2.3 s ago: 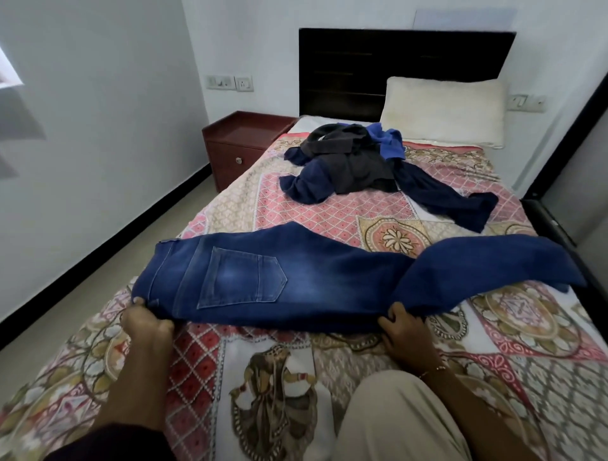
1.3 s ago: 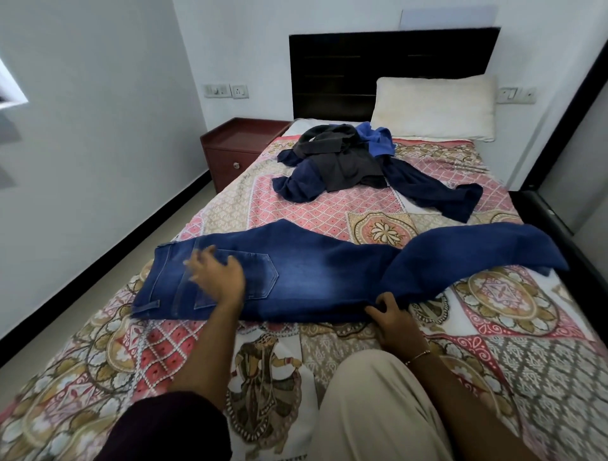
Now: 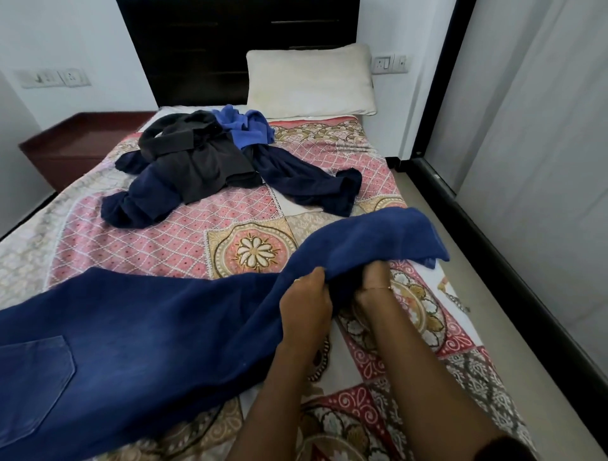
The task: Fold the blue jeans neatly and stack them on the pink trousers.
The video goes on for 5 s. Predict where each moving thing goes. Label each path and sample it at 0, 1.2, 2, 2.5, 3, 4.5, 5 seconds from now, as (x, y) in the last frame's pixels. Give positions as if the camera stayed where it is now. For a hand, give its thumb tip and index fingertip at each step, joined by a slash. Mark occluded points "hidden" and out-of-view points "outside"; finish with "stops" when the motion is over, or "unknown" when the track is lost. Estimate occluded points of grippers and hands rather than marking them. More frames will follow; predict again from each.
blue jeans: (190, 333) (249, 326) (254, 325) (254, 325) (254, 324) (234, 336) (224, 329)
left hand: (327, 275)/(327, 277) (389, 323)/(398, 299) (403, 333)/(408, 310) (427, 337)/(426, 311) (425, 338)/(412, 309) (356, 273)/(362, 254) (319, 288)/(316, 284)

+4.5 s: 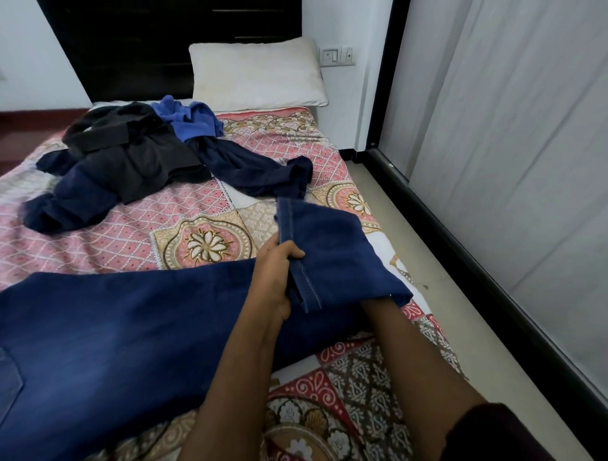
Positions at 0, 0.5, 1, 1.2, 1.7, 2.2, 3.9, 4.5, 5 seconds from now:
blue jeans: (171, 333) (168, 330) (167, 334) (166, 336) (160, 336) (33, 389) outside outside (3, 397)
left hand: (301, 255)/(304, 234) (269, 275)/(267, 273) (278, 290)/(254, 261) (288, 284)/(262, 251) (323, 306)/(293, 274) (173, 276)/(182, 291) outside (80, 303)/(121, 295) (157, 307)/(174, 292)

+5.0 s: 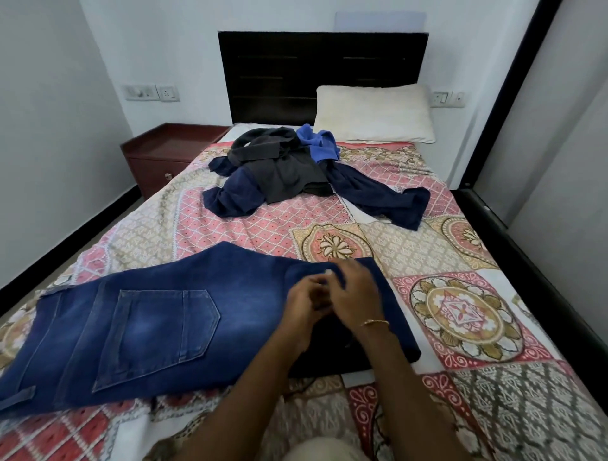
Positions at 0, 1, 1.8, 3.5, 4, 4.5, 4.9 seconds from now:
blue jeans: (223, 318) (233, 328) (226, 334) (216, 325) (161, 319) (157, 330) (170, 332)
left hand: (321, 284)/(334, 276) (226, 307)/(222, 302) (229, 264)/(220, 267) (264, 304)/(235, 276) unknown
right hand: (330, 270)/(334, 260) (286, 312)/(285, 277) (225, 298)/(227, 276) (365, 289)/(366, 288) (180, 308)/(208, 272) (187, 298)/(206, 286) (218, 305)/(238, 269)

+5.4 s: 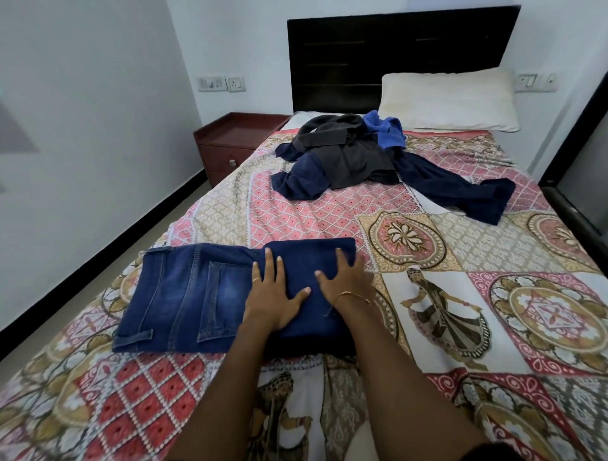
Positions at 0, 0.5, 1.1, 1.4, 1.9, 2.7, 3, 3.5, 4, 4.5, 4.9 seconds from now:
blue jeans: (242, 297) (228, 294) (181, 280) (175, 287) (181, 291) (176, 292) (180, 291) (144, 330) outside outside outside
left hand: (308, 287)/(277, 254) (277, 269)/(270, 259) (167, 267)/(172, 256) (130, 282)/(127, 283) (200, 271)/(182, 238) (164, 291)/(158, 294) (156, 288)/(157, 291) (107, 342)/(103, 336) outside outside outside
right hand: (316, 272)/(341, 247) (268, 238)/(280, 228) (178, 307)/(192, 262) (175, 353)/(172, 299) (167, 336)/(173, 308) (173, 337)/(175, 308) (183, 331)/(220, 279) (229, 310)/(221, 321) (160, 438)/(176, 406) outside/(149, 435) outside/(128, 441)

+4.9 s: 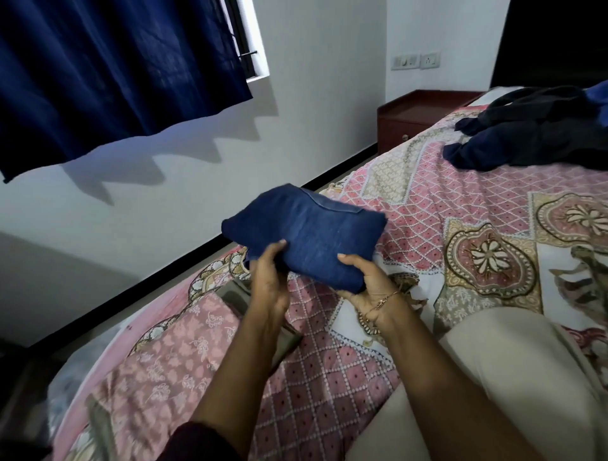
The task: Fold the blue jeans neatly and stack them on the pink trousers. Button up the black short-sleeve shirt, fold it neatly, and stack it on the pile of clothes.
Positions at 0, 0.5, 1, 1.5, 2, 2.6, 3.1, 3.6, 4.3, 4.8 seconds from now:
blue jeans: (306, 236) (150, 325) (170, 351) (179, 357) (175, 360) (199, 339) (199, 339) hidden hidden hidden
left hand: (277, 238)/(277, 232) (73, 400)/(81, 369) (122, 438)/(123, 421) (134, 392)/(93, 389) (174, 306)/(157, 286) (187, 308)/(173, 286) (457, 182)/(453, 165) outside outside (589, 180)/outside
right hand: (330, 258)/(332, 246) (220, 309)/(211, 290) (235, 298)/(232, 300) (238, 312)/(241, 313) (189, 373)/(192, 328) (221, 334)/(238, 303) (475, 213)/(472, 187) outside outside outside

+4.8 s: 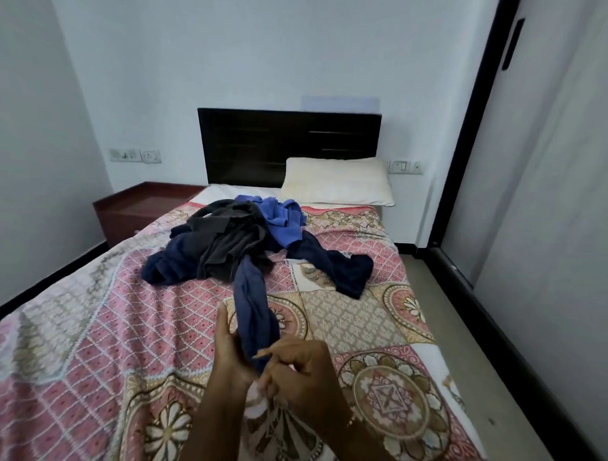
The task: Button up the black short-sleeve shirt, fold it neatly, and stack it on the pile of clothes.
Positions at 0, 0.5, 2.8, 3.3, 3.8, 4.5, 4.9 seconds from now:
black short-sleeve shirt: (226, 238) (226, 238) (409, 238) (346, 232) (356, 288) (387, 263) (449, 218)
navy blue garment: (255, 304) (269, 316) hidden hidden hidden hidden hidden
left hand: (236, 305)/(267, 304) (248, 306)/(238, 325) (356, 145)/(385, 157) (247, 116)/(239, 62) (219, 96)/(231, 83) (284, 30)/outside (437, 52)/(479, 61)
right hand: (267, 373)/(259, 393) (276, 347)/(271, 345) unknown

